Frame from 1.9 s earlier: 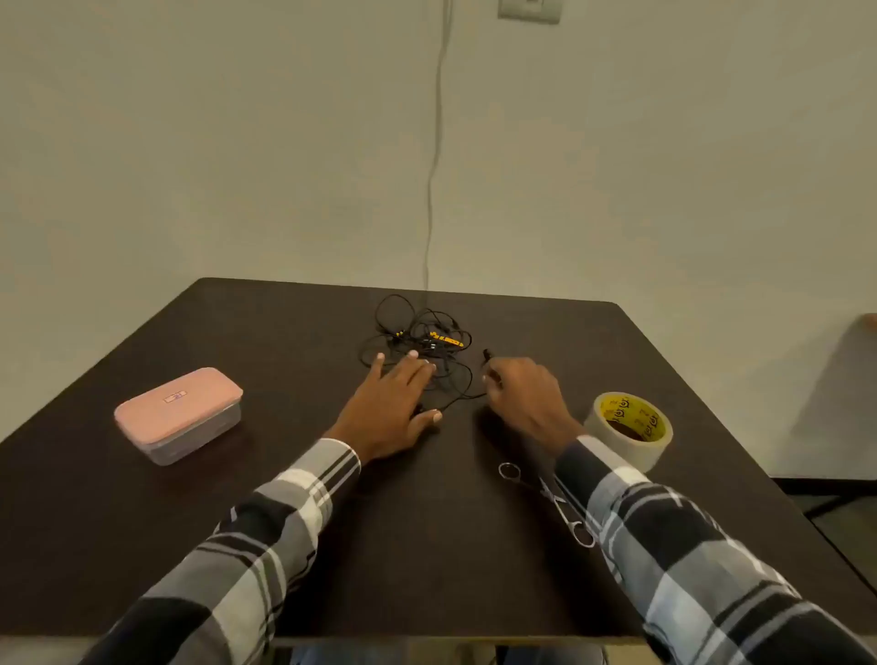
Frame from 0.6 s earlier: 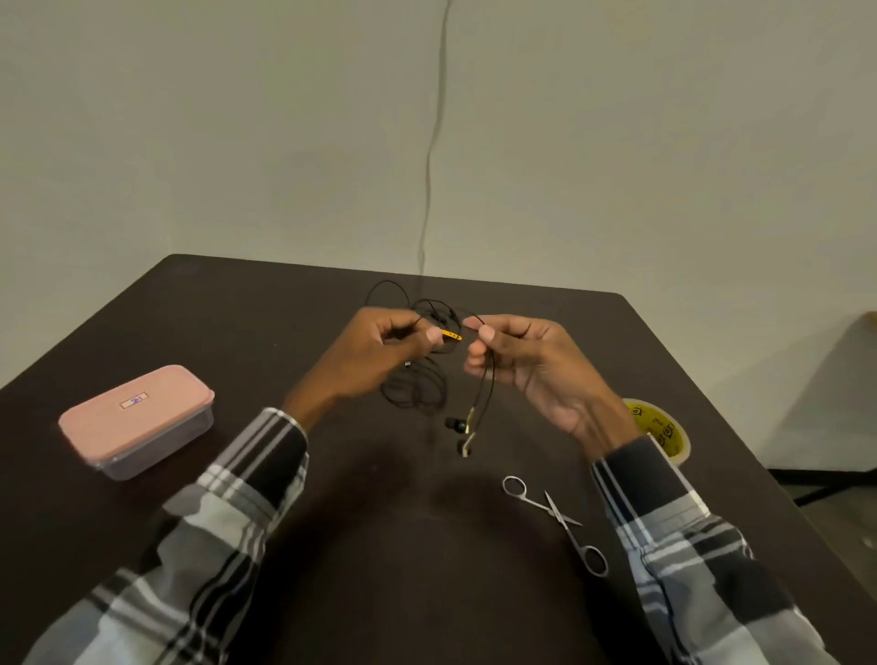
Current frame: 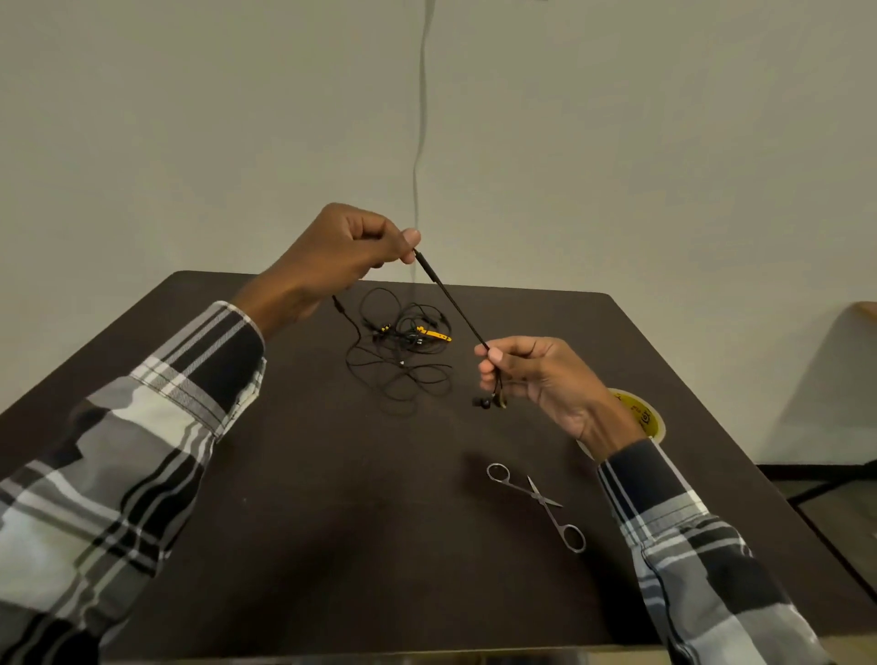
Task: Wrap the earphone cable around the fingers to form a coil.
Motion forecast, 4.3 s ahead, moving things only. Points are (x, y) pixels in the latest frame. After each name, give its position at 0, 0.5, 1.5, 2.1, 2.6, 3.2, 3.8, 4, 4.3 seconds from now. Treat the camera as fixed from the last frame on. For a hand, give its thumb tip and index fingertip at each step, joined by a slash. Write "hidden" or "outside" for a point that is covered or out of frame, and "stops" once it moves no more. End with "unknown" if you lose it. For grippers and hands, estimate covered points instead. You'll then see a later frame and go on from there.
black wired earphones with gold earbud stems: (436, 278) (434, 311) (453, 269) (445, 259) (449, 220) (439, 278) (448, 228) (475, 213) (472, 254)
left hand: (416, 229)/(408, 262) (401, 274)/(388, 287) (409, 270)/(398, 290) (444, 251)/(430, 270) (422, 224)/(414, 250) (401, 250)/(396, 274) (402, 258)/(399, 282) (396, 271)/(389, 292) (392, 272)/(385, 297)
right hand: (492, 357)/(477, 352) (509, 370)/(500, 367) (524, 259)/(519, 262) (481, 248)/(474, 249) (488, 212)/(482, 224) (512, 273)/(507, 275) (494, 207)/(490, 219) (559, 158)/(549, 175) (530, 238)/(527, 242)

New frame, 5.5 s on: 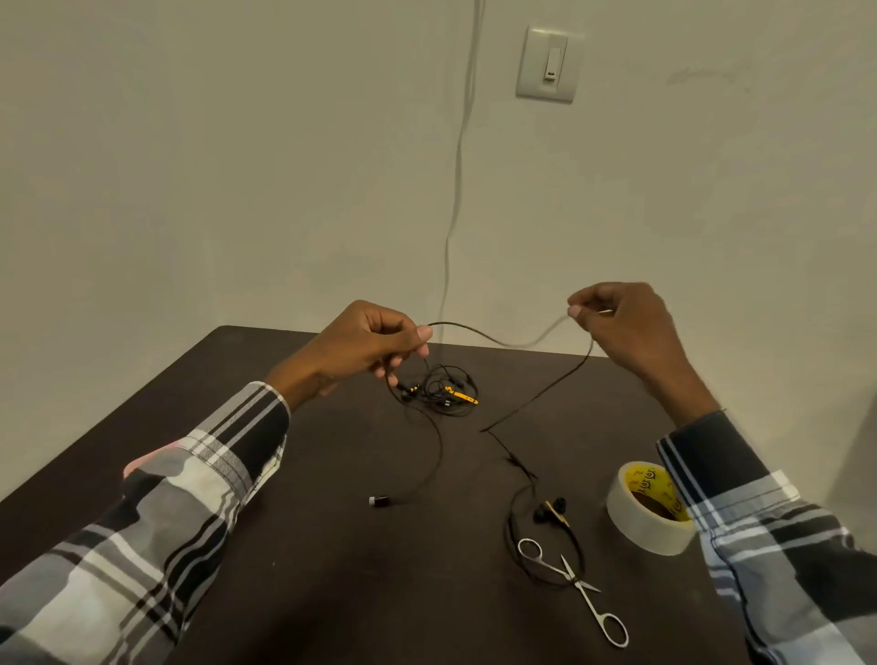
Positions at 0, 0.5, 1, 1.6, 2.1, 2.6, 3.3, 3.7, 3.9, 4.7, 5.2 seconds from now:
black wired earphones with gold earbud stems: (528, 400) (480, 459) (570, 398) (496, 463) (497, 455) (510, 454) (492, 482) (520, 464) (537, 445) (483, 476) (532, 439)
left hand: (430, 330)/(426, 356) (461, 337)/(458, 360) (418, 346)/(424, 364) (449, 338)/(460, 361) (463, 362)/(470, 392) (449, 337)/(483, 376) (408, 244)/(472, 268) (452, 343)/(467, 339) (467, 378)/(482, 383) (421, 247)/(482, 265) (463, 363)/(485, 392)
right hand: (571, 304)/(567, 304) (464, 345)/(458, 350) (608, 264)/(599, 273) (470, 358)/(469, 350) (484, 318)/(476, 327) (482, 323)/(482, 341) (442, 414)/(430, 430) (524, 374)/(516, 387) (541, 319)/(535, 336) (436, 406)/(426, 432) (540, 344)/(535, 362)

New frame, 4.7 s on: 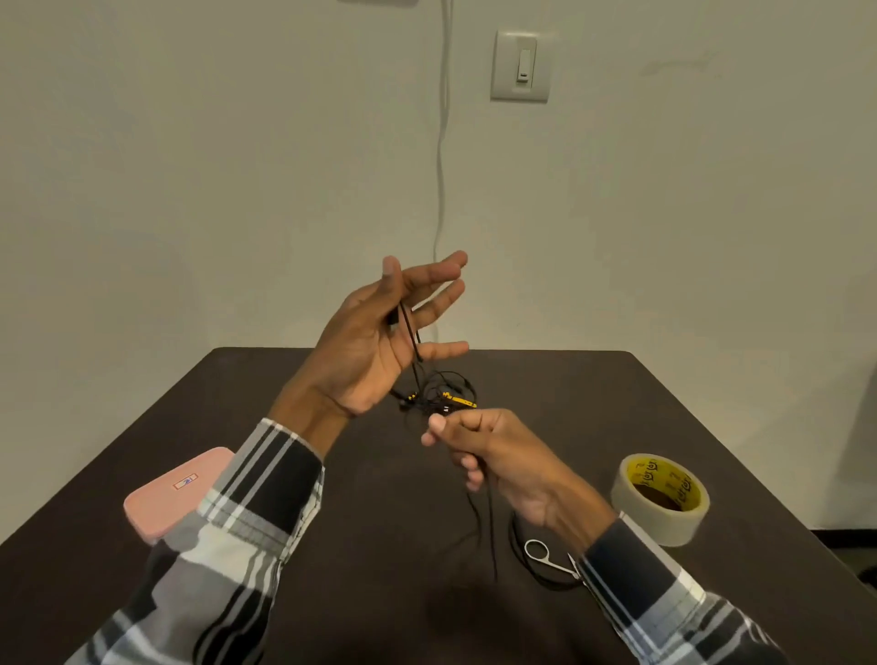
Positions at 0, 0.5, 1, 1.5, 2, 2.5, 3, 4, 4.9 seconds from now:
black wired earphones with gold earbud stems: (480, 483) (527, 441) (515, 452) (501, 503) (573, 379) (443, 375) (461, 392) (435, 317) (467, 397)
left hand: (401, 259)/(463, 272) (453, 370)/(478, 396) (455, 350)/(501, 403) (408, 307)/(452, 328) (460, 379)/(487, 413) (427, 283)/(499, 314) (455, 335)/(476, 353) (412, 228)/(487, 241) (475, 374)/(495, 405)
right hand: (429, 415)/(423, 441) (526, 347)/(523, 364) (468, 353)/(474, 368) (448, 427)/(438, 448) (494, 320)/(507, 346) (448, 369)/(443, 380) (479, 393)/(477, 415) (471, 362)/(447, 382) (522, 312)/(530, 336)

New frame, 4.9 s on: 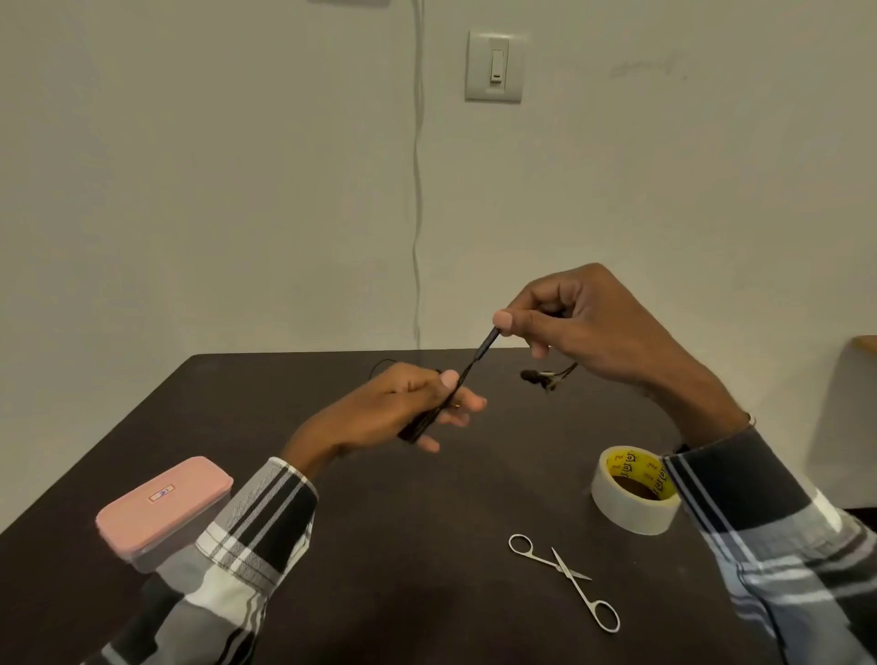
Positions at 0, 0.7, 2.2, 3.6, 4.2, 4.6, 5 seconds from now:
black wired earphones with gold earbud stems: (445, 398) (412, 383) (455, 450) (475, 464) (468, 463) (451, 462) (448, 454)
left hand: (453, 374)/(474, 405) (394, 309)/(452, 335) (450, 392)/(425, 433) (469, 417)/(459, 461) (464, 412)/(462, 454) (442, 395)/(449, 438) (435, 394)/(443, 436)
right hand: (496, 311)/(505, 335) (438, 406)/(429, 418) (467, 413)/(437, 402) (482, 441)/(472, 423) (468, 467)/(467, 425) (459, 457)/(448, 431) (440, 472)/(437, 436)

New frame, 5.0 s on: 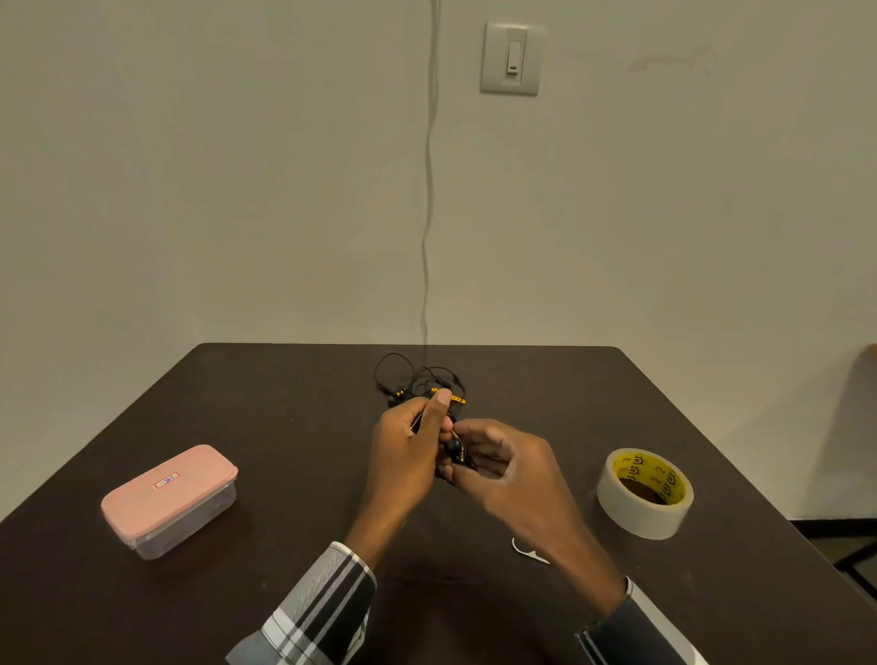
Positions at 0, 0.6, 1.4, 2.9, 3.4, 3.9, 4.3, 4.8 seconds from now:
black wired earphones with gold earbud stems: (454, 450) (455, 458) (449, 461) (452, 451) (461, 447) (450, 465) (446, 468) (454, 471)
left hand: (443, 389)/(450, 432) (463, 405)/(465, 440) (455, 405)/(448, 442) (457, 408)/(457, 444) (450, 408)/(457, 444) (436, 426)/(444, 452) (433, 429)/(438, 460) (441, 428)/(434, 446)
right hand: (445, 468)/(443, 431) (455, 465)/(464, 445) (462, 466)/(458, 435) (461, 448)/(462, 436) (479, 439)/(472, 424) (463, 441)/(458, 435) (443, 458)/(447, 433) (445, 455)/(444, 461)

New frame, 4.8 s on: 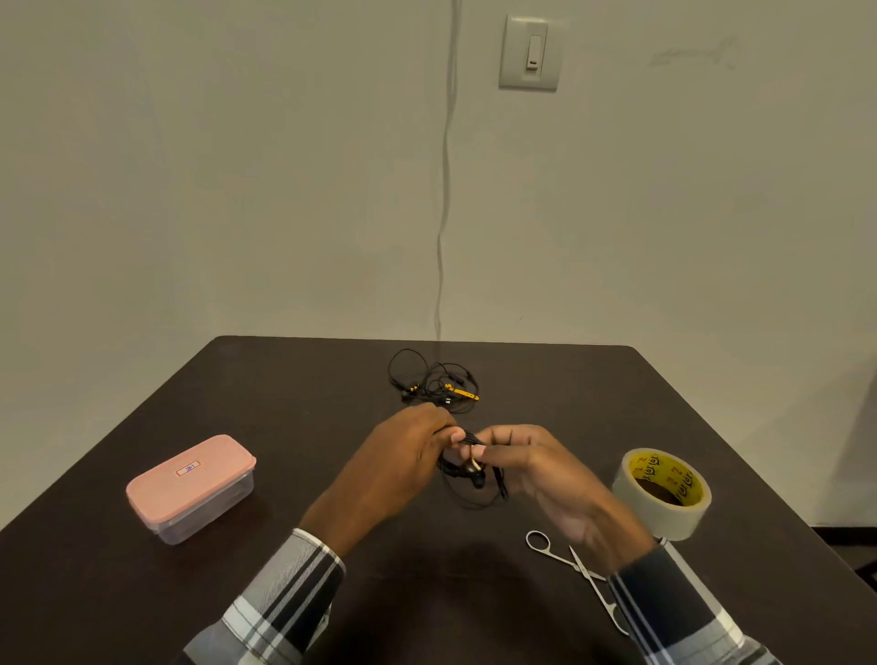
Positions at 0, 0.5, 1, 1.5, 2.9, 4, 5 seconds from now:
black wired earphones with gold earbud stems: (470, 468) (469, 455) (462, 471) (464, 471) (455, 474) (436, 512) (441, 498)
left hand: (457, 424)/(450, 442) (455, 425)/(449, 438) (459, 439)/(466, 463) (458, 436)/(463, 462) (441, 439)/(453, 450) (428, 485)/(429, 487) (423, 492)/(430, 479)
right hand: (461, 451)/(460, 457) (476, 446)/(465, 418) (487, 471)/(472, 437) (481, 461)/(476, 451) (467, 454)/(466, 445) (442, 454)/(445, 465) (450, 481)/(444, 474)

